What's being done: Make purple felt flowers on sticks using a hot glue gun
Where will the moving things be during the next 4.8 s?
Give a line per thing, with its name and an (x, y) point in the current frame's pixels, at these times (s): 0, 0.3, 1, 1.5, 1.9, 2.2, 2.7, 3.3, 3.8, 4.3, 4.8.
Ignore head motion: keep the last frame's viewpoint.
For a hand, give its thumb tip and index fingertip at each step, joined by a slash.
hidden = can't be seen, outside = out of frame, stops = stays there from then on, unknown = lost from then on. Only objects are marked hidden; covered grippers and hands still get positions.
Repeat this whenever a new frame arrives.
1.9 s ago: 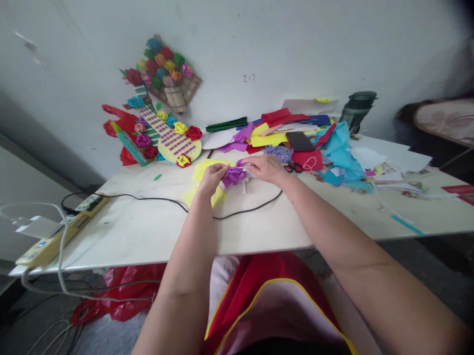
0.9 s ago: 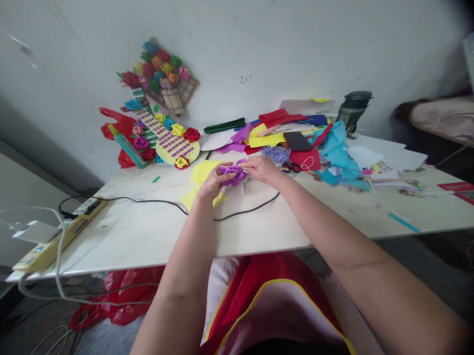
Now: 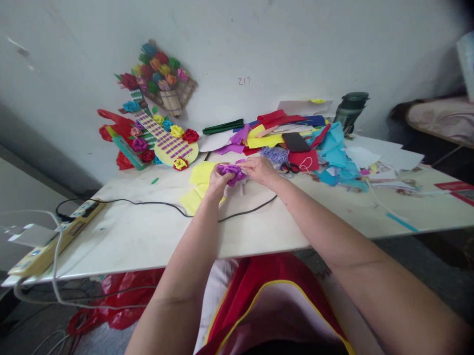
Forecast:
thin wooden stick: (244, 167) (243, 164) (244, 164) (249, 164) (251, 165) (251, 164) (252, 164) (253, 164) (256, 163) (259, 163) (260, 163)
left hand: (234, 174)/(228, 165) (233, 172)/(224, 163) (229, 170)/(218, 162) (228, 170)/(217, 160) (228, 170)/(217, 159) (229, 170)/(218, 160) (230, 170)/(219, 160) (230, 170)/(218, 160) (232, 171)/(222, 160) (233, 175)/(225, 161) (234, 175)/(226, 162)
right hand: (242, 167)/(235, 166) (241, 166)/(234, 165) (244, 165)/(237, 162) (246, 164)/(238, 162) (246, 164)/(240, 161) (246, 165)/(240, 162) (246, 164)/(240, 162) (247, 164)/(242, 163) (249, 164)/(243, 165) (251, 164)/(247, 165) (251, 164)/(247, 165)

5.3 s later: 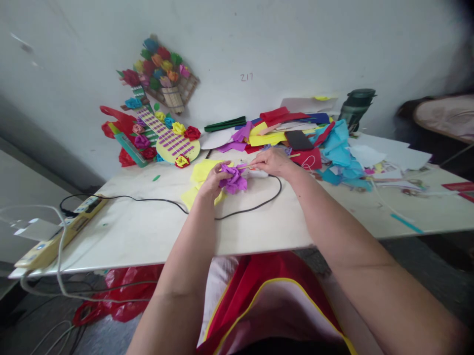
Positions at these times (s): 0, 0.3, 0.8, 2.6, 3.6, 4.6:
purple flower: (234, 178) (234, 178) (232, 175) (227, 166) (240, 170) (239, 182)
thin wooden stick: (263, 163) (262, 163) (262, 163) hidden (248, 152) (240, 162)
left hand: (231, 176)/(230, 163) (231, 176)/(229, 162) (231, 175)/(227, 159) (224, 166)/(217, 157) (235, 172)/(226, 156) (238, 169)/(233, 176)

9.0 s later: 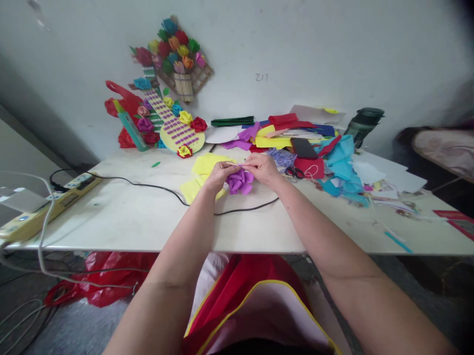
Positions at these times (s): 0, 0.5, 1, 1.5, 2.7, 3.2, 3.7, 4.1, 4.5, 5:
left hand: (243, 170)/(239, 172) (242, 166)/(233, 173) (243, 167)/(234, 174) (243, 169)/(239, 171) (232, 164)/(235, 168) (237, 164)/(228, 172) (240, 166)/(233, 172) stops

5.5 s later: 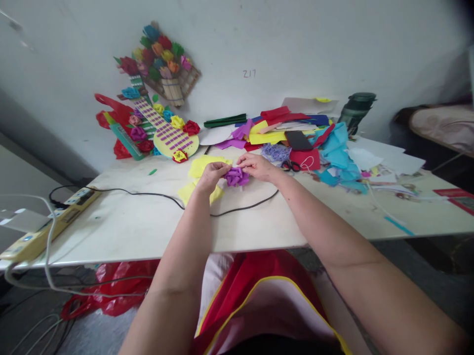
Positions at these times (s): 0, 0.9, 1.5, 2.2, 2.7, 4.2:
purple flower: (236, 177) (235, 177) (236, 173) (238, 173) (235, 172) (226, 162)
thin wooden stick: (241, 167) (241, 166) (242, 164) (242, 163) (241, 162) (236, 151)
left hand: (234, 166)/(229, 173) (230, 164)/(228, 170) (236, 174)/(233, 167) (230, 163)/(230, 168) (229, 159)/(226, 170) (214, 155)/(215, 165)
right hand: (243, 169)/(236, 172) (241, 167)/(237, 173) (241, 165)/(236, 169) (243, 165)/(238, 169) (243, 161)/(237, 162) (264, 162)/(268, 159)

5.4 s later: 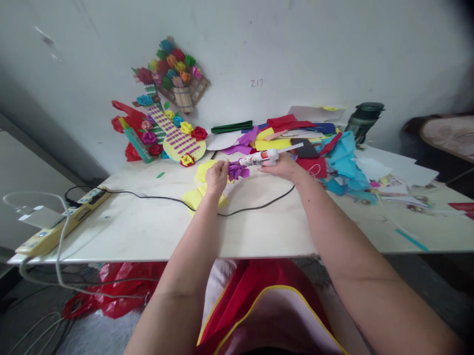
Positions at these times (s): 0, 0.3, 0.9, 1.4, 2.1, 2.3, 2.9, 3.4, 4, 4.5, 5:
purple flower: (238, 171) (238, 171) (238, 170) (238, 170) (237, 170) (230, 165) (221, 161) (228, 164) (239, 173) (242, 179) (240, 178)
thin wooden stick: (238, 161) (239, 161) hidden hidden hidden (232, 155) (226, 146) (233, 151) (245, 164) stops
white hot glue gun: (263, 158) (262, 158) (261, 159) (262, 159) (266, 156) (269, 153) (254, 169) (252, 170) (254, 172) hidden hidden
left hand: (228, 161)/(227, 172) (228, 161)/(227, 172) (228, 160)/(228, 171) (228, 159)/(228, 169) (227, 158)/(227, 170) (216, 157)/(218, 168) (207, 153)/(211, 166) (215, 154)/(218, 167) (231, 161)/(229, 171) (238, 165)/(235, 175) (240, 179)/(237, 170)
right hand: (259, 169)/(259, 164) (259, 169)/(258, 164) (256, 168)/(258, 161) (256, 168)/(258, 161) (256, 166)/(257, 157) (257, 164)/(259, 155) (259, 174)/(255, 165) (260, 174)/(255, 168) (253, 164)/(249, 157) (249, 173)/(241, 169) (250, 172)/(243, 169)

